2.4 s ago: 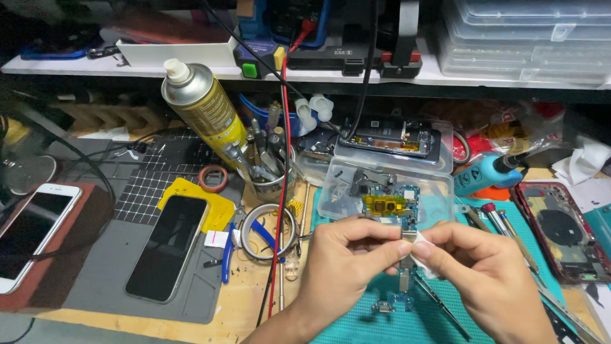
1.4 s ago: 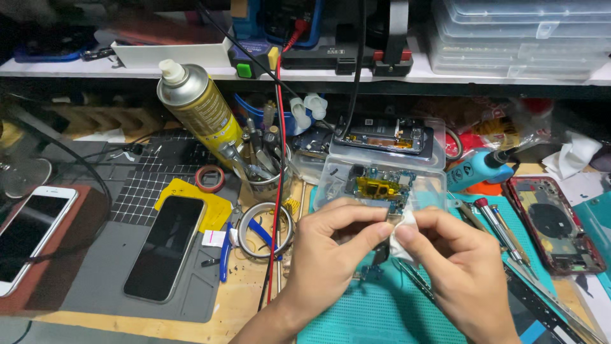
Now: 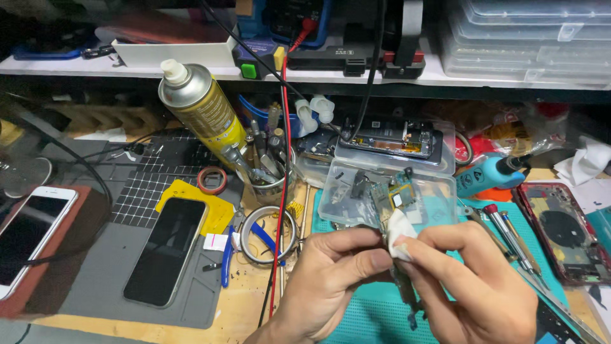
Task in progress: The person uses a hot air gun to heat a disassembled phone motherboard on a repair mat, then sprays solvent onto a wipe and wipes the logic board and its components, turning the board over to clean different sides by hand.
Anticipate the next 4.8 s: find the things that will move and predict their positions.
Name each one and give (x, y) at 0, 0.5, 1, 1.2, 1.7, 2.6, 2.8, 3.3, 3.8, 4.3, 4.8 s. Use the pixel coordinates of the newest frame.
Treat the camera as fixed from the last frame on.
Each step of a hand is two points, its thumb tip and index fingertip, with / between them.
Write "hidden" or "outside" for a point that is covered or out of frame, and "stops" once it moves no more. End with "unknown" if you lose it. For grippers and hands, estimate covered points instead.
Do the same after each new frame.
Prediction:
phone logic board with yellow tape: (393, 229) (362, 221) (357, 228) (360, 228) (370, 225) (375, 227) (377, 229) (377, 227) (375, 229) (375, 226) (373, 222)
small white wipe: (400, 233) (394, 241) (391, 243) (393, 242) (445, 232) (446, 237) (432, 247) (391, 249) (389, 252) (391, 247) (393, 244)
left hand: (380, 256)/(392, 246) (373, 257)/(373, 229) (372, 262)/(369, 230) (373, 262)/(371, 232) (355, 230)/(369, 213) (364, 241)/(381, 218) (366, 245)/(382, 223) (375, 256)/(383, 235) (381, 267)/(384, 242) (382, 262)/(383, 243) (381, 258)/(381, 240)
right hand: (409, 263)/(409, 240) (399, 271)/(389, 244) (395, 271)/(386, 247) (403, 271)/(390, 243) (459, 244)/(460, 225) (459, 244)/(458, 225) (442, 261)/(443, 236) (398, 274)/(390, 247) (403, 272)/(396, 251) (403, 262)/(394, 239) (402, 260)/(399, 242)

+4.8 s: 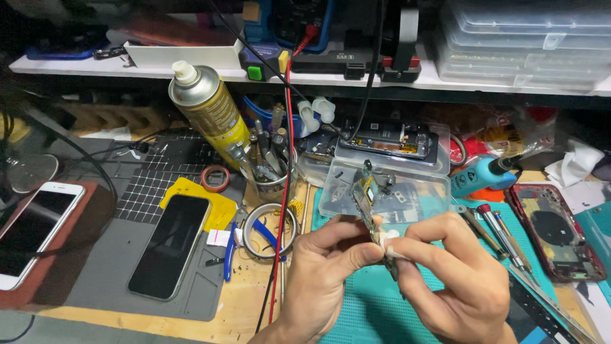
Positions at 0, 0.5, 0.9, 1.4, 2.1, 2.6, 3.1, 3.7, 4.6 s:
phone logic board with yellow tape: (370, 220) (369, 209) (375, 189) (377, 221) (367, 232) (361, 215) (358, 239) (349, 242) (357, 234)
small white wipe: (390, 241) (393, 228) (395, 208) (405, 237) (398, 240) (399, 237) (399, 240) (376, 231) (380, 232)
left hand: (378, 254)/(378, 237) (377, 233)/(370, 211) (382, 204)/(377, 194) (385, 235)/(388, 213) (368, 237)/(381, 217) (367, 222)/(374, 201) (380, 254)/(378, 226) (358, 245)/(357, 221) (373, 246)/(367, 229)
right hand: (398, 257)/(395, 239) (405, 238)/(400, 224) (394, 214)/(392, 200) (407, 236)/(400, 228) (407, 235)/(397, 230) (407, 246)/(416, 230) (411, 234)/(409, 227) (387, 247)/(383, 229) (393, 254)/(391, 233)

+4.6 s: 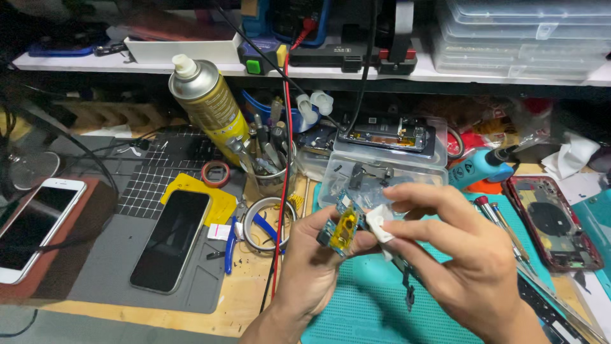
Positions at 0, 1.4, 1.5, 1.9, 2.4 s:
phone logic board with yellow tape: (357, 227) (357, 227) (355, 227) (342, 229) (349, 242)
small white wipe: (380, 224) (373, 235) (372, 233) (369, 244) (375, 235)
left hand: (373, 238)/(367, 222) (358, 234)/(365, 217) (358, 235)/(361, 217) (353, 237)/(359, 220) (364, 245)/(360, 226)
right hand: (392, 246)/(391, 224) (383, 248)/(381, 228) (386, 248)/(382, 229) (377, 250)/(379, 233) (380, 240)/(381, 227)

